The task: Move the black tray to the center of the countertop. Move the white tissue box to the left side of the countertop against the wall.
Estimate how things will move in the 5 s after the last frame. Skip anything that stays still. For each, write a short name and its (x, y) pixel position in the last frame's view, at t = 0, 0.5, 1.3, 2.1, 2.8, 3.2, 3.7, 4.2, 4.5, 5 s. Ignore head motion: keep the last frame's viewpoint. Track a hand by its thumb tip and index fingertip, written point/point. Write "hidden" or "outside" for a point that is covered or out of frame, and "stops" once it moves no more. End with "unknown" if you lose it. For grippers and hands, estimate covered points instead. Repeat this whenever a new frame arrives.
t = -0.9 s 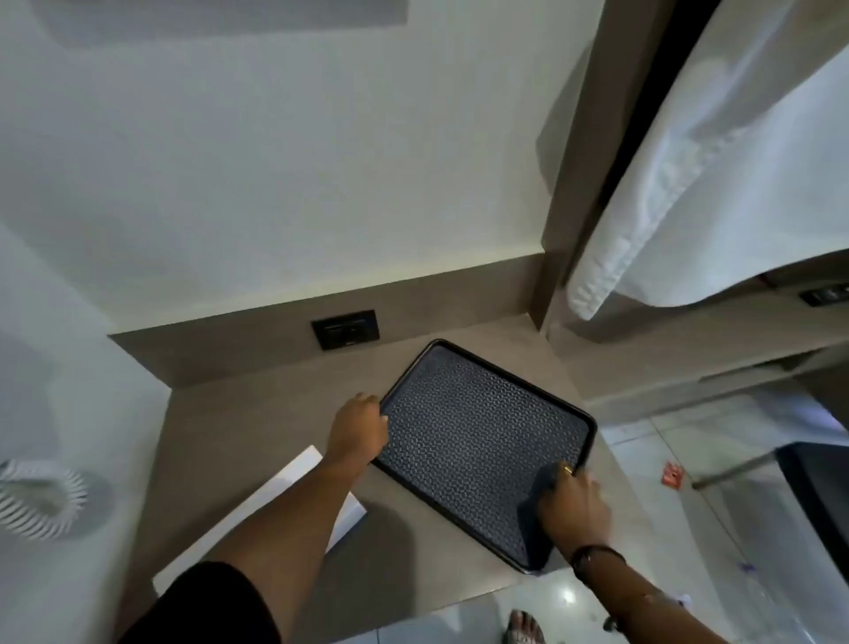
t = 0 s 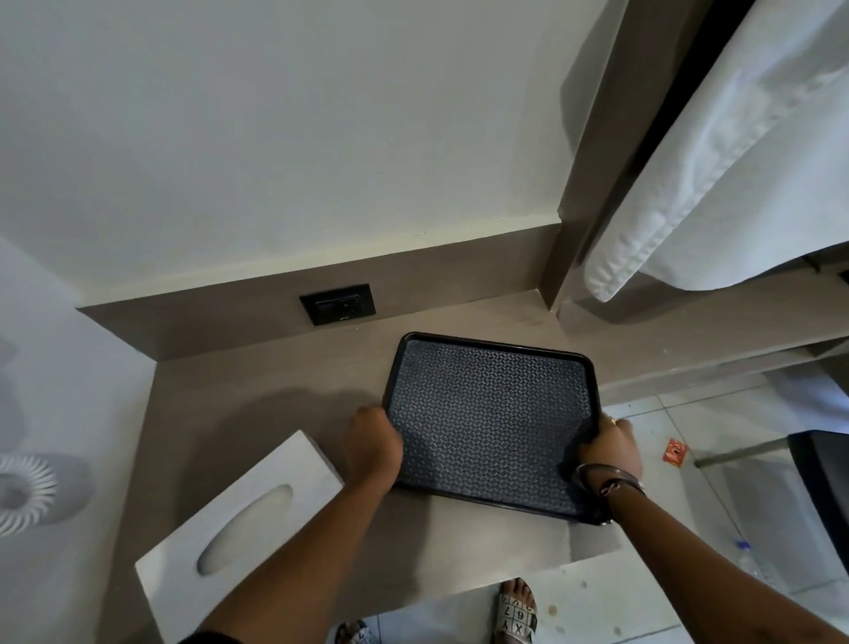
black textured tray: (491, 425) (483, 442) (473, 436) (477, 432) (459, 377) stops
white tissue box: (243, 534) (243, 534) (243, 534) (243, 534) (243, 534) (243, 534) (243, 534) (243, 534) (236, 533) (186, 480)
left hand: (386, 426)/(385, 428) (386, 488)/(381, 488) (408, 489)/(378, 483) (493, 568)/(448, 511) (473, 491)/(432, 440) (467, 474)/(430, 423) (396, 470)/(354, 420) (283, 577)/(231, 468) (280, 567)/(237, 473) (247, 465)/(145, 448)
right hand: (591, 447)/(592, 431) (584, 437)/(580, 411) (548, 449)/(566, 418) (512, 551)/(527, 489) (484, 475)/(501, 427) (477, 459)/(493, 412) (414, 548)/(415, 482) (365, 563)/(385, 502) (365, 562)/(385, 502) (370, 556)/(383, 497)

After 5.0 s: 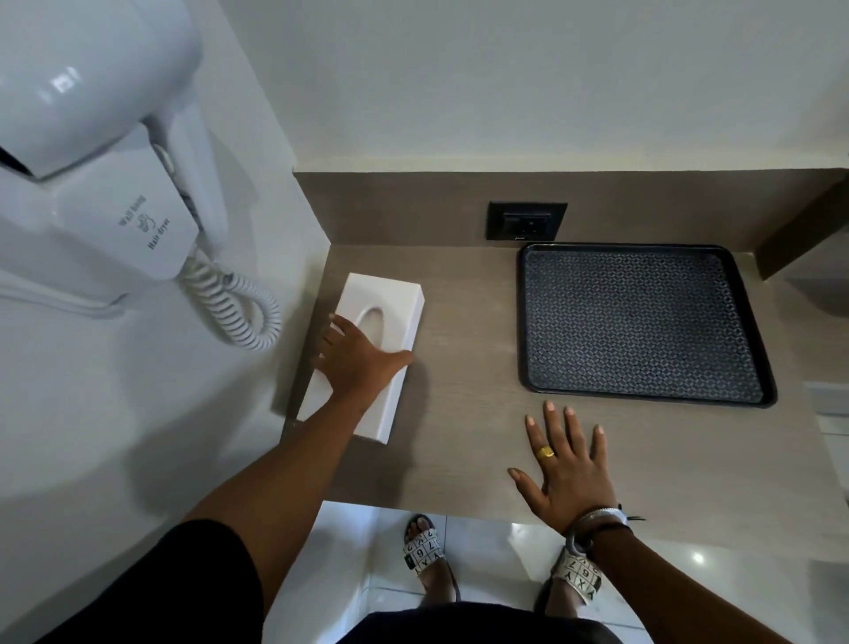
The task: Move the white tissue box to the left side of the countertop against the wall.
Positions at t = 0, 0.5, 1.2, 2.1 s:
white tissue box: (363, 353) (366, 356) (352, 332) (340, 288)
left hand: (416, 356)/(333, 315) (420, 393)/(377, 335) (404, 395)/(375, 330) (384, 345)/(359, 285)

